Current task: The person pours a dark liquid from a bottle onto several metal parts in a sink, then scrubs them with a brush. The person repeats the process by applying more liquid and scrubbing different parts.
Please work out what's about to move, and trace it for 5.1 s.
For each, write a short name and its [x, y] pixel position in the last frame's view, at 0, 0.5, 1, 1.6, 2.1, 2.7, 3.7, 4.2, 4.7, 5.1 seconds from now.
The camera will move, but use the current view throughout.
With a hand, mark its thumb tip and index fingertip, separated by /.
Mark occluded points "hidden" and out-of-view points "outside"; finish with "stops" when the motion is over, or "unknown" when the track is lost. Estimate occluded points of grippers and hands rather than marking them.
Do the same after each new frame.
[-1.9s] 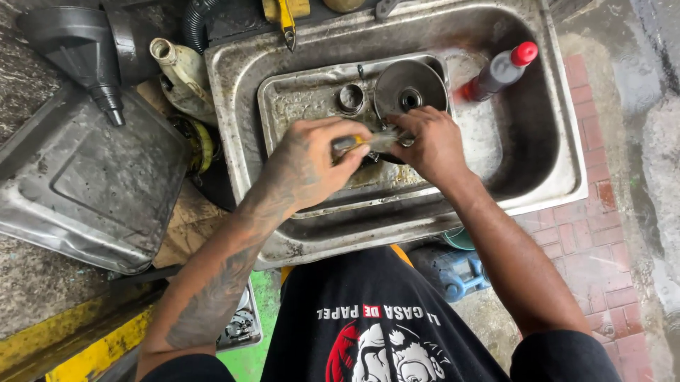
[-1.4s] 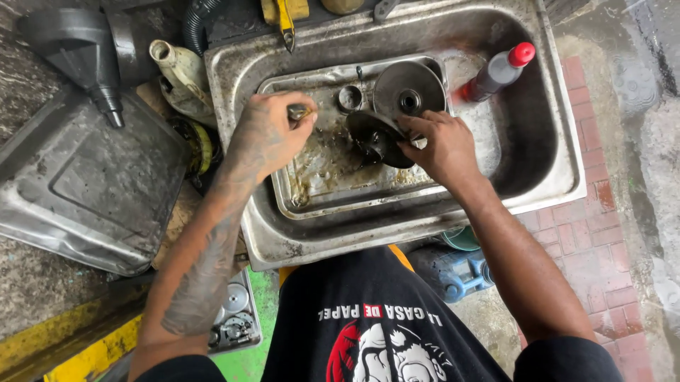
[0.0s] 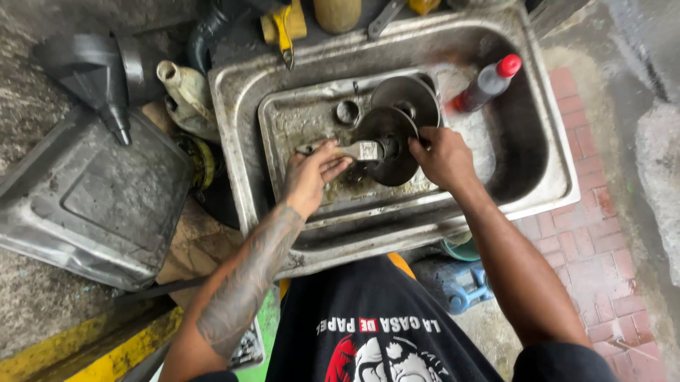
yellow-handled paintbrush: [348, 151] [375, 148] [366, 147] [301, 121] [344, 151] [316, 106] [342, 139] [344, 157] [325, 127] [337, 154]
round metal pulley disc: [387, 145] [389, 139] [394, 164] [371, 154] [366, 131] [375, 130] [374, 120] [395, 107] [388, 123] [389, 120]
left hand: [333, 141]/[338, 145] [369, 180]/[373, 175] [367, 156]/[373, 149] [307, 136]/[310, 123] [353, 161]/[356, 153] [361, 152]/[367, 143] [346, 151]/[353, 138] [336, 172]/[347, 163] [327, 137]/[336, 125] [332, 169]/[344, 158]
right hand: [411, 144]/[417, 148] [412, 141]/[421, 146] [405, 164]/[413, 151] [387, 170]/[394, 171] [390, 116]/[385, 113] [406, 118]/[398, 112] [410, 109]/[402, 105] [442, 97]/[432, 95] [431, 111]/[422, 108] [433, 111]/[424, 110]

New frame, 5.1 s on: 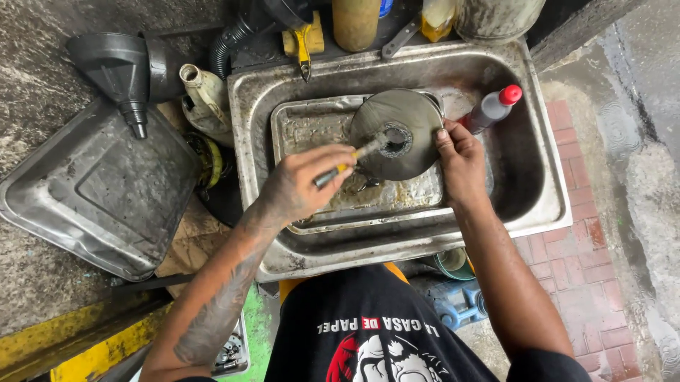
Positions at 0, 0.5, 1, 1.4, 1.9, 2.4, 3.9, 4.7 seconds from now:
yellow-handled paintbrush: [351, 160] [358, 141] [392, 189] [365, 181] [378, 134] [281, 120] [276, 114] [276, 114]
round metal pulley disc: [396, 135] [389, 135] [398, 118] [398, 123] [380, 145] [358, 182] [364, 184] [353, 179]
red-capped plastic bottle of dark liquid: [489, 110] [489, 110] [489, 110] [489, 110] [489, 110] [489, 110] [341, 174] [307, 222]
left hand: [341, 175]/[354, 166] [358, 155]/[365, 143] [391, 197]/[403, 186] [362, 194]/[371, 186] [374, 146]/[386, 137] [283, 120]/[282, 119] [345, 215]/[311, 155] [297, 253]/[282, 218]
right hand: [440, 129]/[431, 127] [429, 135]/[422, 128] [441, 132]/[436, 124] [448, 132]/[441, 127] [420, 141]/[413, 132] [383, 160]/[379, 159] [359, 156]/[354, 119] [354, 202]/[342, 158]

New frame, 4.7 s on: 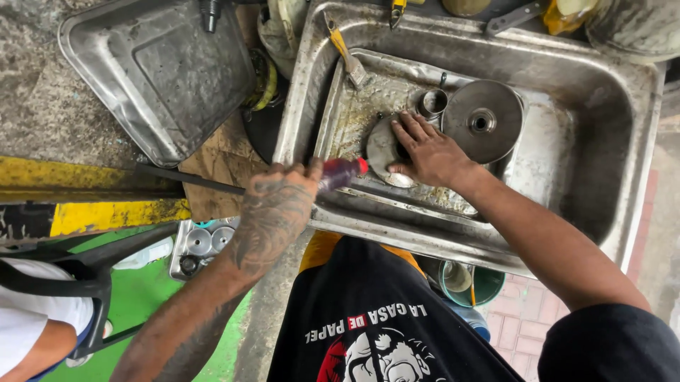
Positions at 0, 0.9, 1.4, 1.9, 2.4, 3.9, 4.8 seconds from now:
red-capped plastic bottle of dark liquid: [331, 174] [329, 161] [355, 131] [356, 118] [392, 129] [345, 174] [340, 161]
left hand: [310, 198]/[310, 158] [296, 187]/[306, 161] [325, 146]/[333, 127] [320, 141]/[330, 115] [367, 161]/[357, 119] [312, 198]/[325, 171] [313, 180]/[320, 162]
right hand: [386, 174]/[393, 124] [367, 139]/[355, 131] [389, 113]/[391, 126] [385, 95]/[388, 98] [406, 55]/[375, 76] [392, 168]/[382, 123] [366, 148]/[376, 102]

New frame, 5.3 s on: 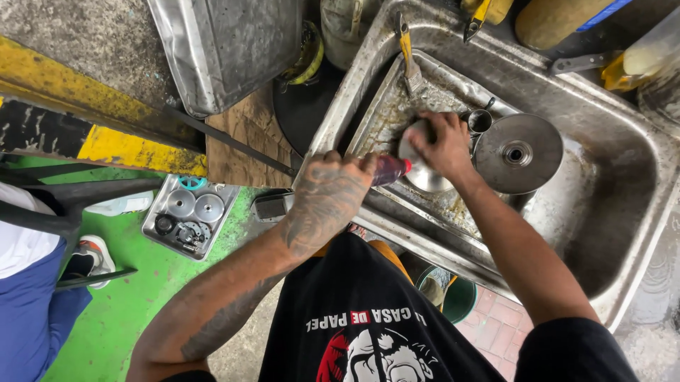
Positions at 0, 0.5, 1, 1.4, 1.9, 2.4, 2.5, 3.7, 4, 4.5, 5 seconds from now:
round metal pulley disc: [430, 156] [433, 155] [434, 155] [437, 156] [439, 153] [431, 151] [428, 155] [428, 151] [427, 148] [417, 139] [409, 147]
red-capped plastic bottle of dark liquid: [380, 170] [377, 156] [387, 169] [377, 165] [385, 179] [377, 150] [371, 140] [400, 167] [379, 161] [377, 160] [373, 155]
left hand: [352, 182]/[365, 164] [346, 171]/[364, 151] [357, 179]/[370, 164] [346, 184]/[362, 159] [356, 188]/[370, 176] [344, 174]/[360, 147] [338, 160]/[357, 132] [367, 179]/[385, 160] [349, 180]/[364, 154] [349, 169]/[362, 149] [349, 162]/[358, 150]
right hand: [408, 138]/[422, 115] [410, 186]/[416, 140] [413, 180]/[435, 137] [430, 182]/[436, 139] [416, 201]/[436, 131] [396, 164]/[432, 121] [415, 127]/[424, 116] [421, 171]/[450, 140] [431, 159]/[436, 148] [404, 167]/[415, 154] [414, 164]/[427, 142]

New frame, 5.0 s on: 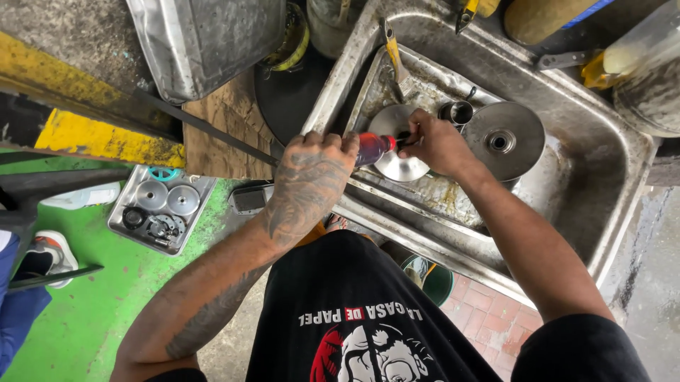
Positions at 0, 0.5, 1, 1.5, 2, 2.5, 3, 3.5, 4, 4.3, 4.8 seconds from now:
round metal pulley disc: [402, 141] [399, 140] [395, 146] [400, 144] [404, 138] [408, 139] [445, 131] [445, 131] [445, 131] [445, 131] [412, 143]
red-capped plastic bottle of dark liquid: [363, 149] [366, 159] [360, 150] [364, 159] [363, 153] [366, 150] [408, 137] [476, 153] [482, 134] [429, 123] [377, 142]
left hand: [339, 156]/[348, 143] [344, 163]/[351, 150] [338, 154]/[345, 144] [340, 166]/[347, 155] [340, 159]/[348, 145] [340, 157]/[352, 141] [375, 141]/[394, 130] [445, 148]/[470, 137] [458, 130]/[474, 120] [400, 127]/[413, 113] [351, 144]/[364, 132]
right hand: [401, 158]/[415, 135] [395, 163]/[402, 146] [396, 165]/[412, 142] [396, 164]/[406, 149] [392, 160]/[401, 150] [398, 162]/[411, 144] [466, 144]/[451, 137] [484, 162]/[493, 161] [482, 147]/[473, 126] [446, 136]/[445, 145] [403, 154]/[409, 144]

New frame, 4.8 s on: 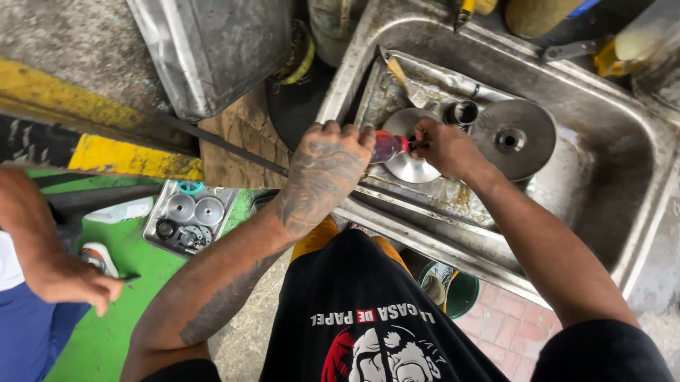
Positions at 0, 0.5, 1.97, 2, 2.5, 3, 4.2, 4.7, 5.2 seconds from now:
red-capped plastic bottle of dark liquid: [379, 146] [394, 157] [301, 296] [286, 312] outside [83, 376] [352, 150] [358, 137] [349, 141]
left hand: [353, 150]/[366, 138] [378, 143]/[381, 155] [284, 332]/[272, 272] [267, 348]/[255, 288] outside outside/[82, 351] [341, 165]/[343, 129] [331, 147]/[347, 128] [323, 140]/[338, 130]
right hand: [412, 157]/[418, 147] [421, 145]/[427, 140] [460, 182]/[443, 180] [414, 204]/[403, 195] [177, 225]/[125, 243] [236, 253]/[228, 262] [419, 294]/[420, 286] [459, 194]/[456, 180] [396, 164]/[414, 148]

